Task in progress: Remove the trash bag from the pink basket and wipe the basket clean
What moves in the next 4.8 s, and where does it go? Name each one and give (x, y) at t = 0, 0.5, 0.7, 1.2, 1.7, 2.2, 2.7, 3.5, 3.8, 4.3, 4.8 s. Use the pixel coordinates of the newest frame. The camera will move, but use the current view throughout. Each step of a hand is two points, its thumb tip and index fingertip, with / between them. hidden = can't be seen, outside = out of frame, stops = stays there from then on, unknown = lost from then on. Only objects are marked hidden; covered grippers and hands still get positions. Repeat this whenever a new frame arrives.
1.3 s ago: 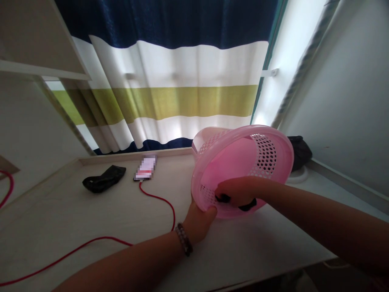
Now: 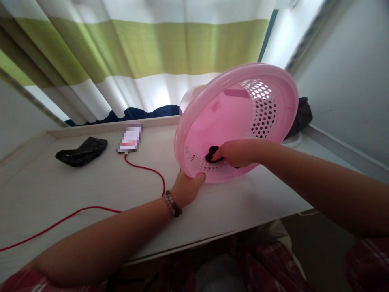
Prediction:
pink plastic basket: (235, 121) (237, 119) (238, 118) (241, 116) (243, 114) (233, 124) (237, 120) (242, 113) (240, 117) (235, 128) (235, 129)
black wiping cloth: (213, 155) (206, 136) (201, 137) (211, 140) (211, 140) (211, 140) (211, 140) (211, 140) (207, 138) (202, 139) (216, 146)
left hand: (205, 173)/(203, 158) (205, 173)/(204, 159) (205, 173)/(204, 161) (205, 174)/(206, 162) (204, 175)/(207, 165) (204, 175)/(206, 161) unknown
right hand: (227, 160)/(211, 162) (210, 148)/(202, 142) (205, 146)/(199, 142) (209, 170)/(206, 172) (208, 173)/(207, 173) (208, 175)/(209, 173) (210, 176)/(210, 174) (212, 171)/(209, 170) (219, 150)/(211, 144) (198, 137)/(197, 135) (218, 153)/(214, 146)

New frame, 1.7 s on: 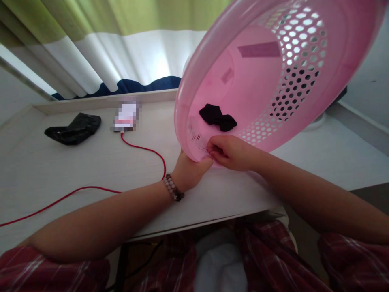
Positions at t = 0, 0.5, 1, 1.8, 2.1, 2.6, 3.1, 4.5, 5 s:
pink plastic basket: (267, 77) (251, 93) (257, 87) (266, 75) (262, 82) (253, 98) stops
black wiping cloth: (218, 118) (218, 118) (218, 118) (218, 118) (213, 115) (207, 117) (223, 126) hidden (220, 134)
right hand: (214, 155)/(213, 155) (214, 157)/(215, 155) (215, 158)/(216, 157) (218, 153)/(214, 151) (227, 129)/(217, 122) (202, 114)/(201, 112) (224, 133)/(220, 125) unknown

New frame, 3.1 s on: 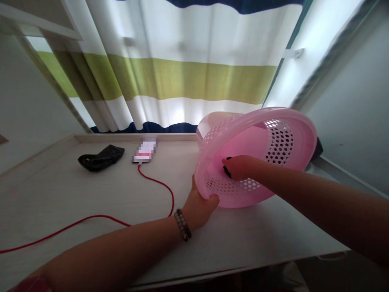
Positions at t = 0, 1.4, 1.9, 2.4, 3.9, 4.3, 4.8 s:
black wiping cloth: (227, 167) hidden (225, 174) hidden hidden (215, 151) (219, 163)

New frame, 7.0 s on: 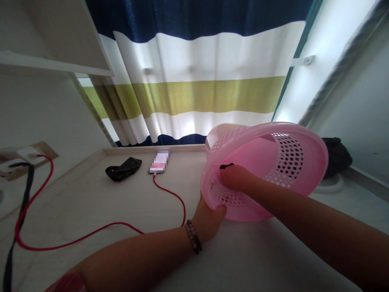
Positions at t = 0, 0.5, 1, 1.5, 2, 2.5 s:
black wiping cloth: hidden hidden hidden (232, 159) (227, 175) (224, 162)
left hand: (224, 206)/(217, 182) (224, 208)/(214, 182) (223, 208)/(216, 182) (224, 206)/(213, 177) (237, 213)/(214, 175) (223, 208)/(209, 177)

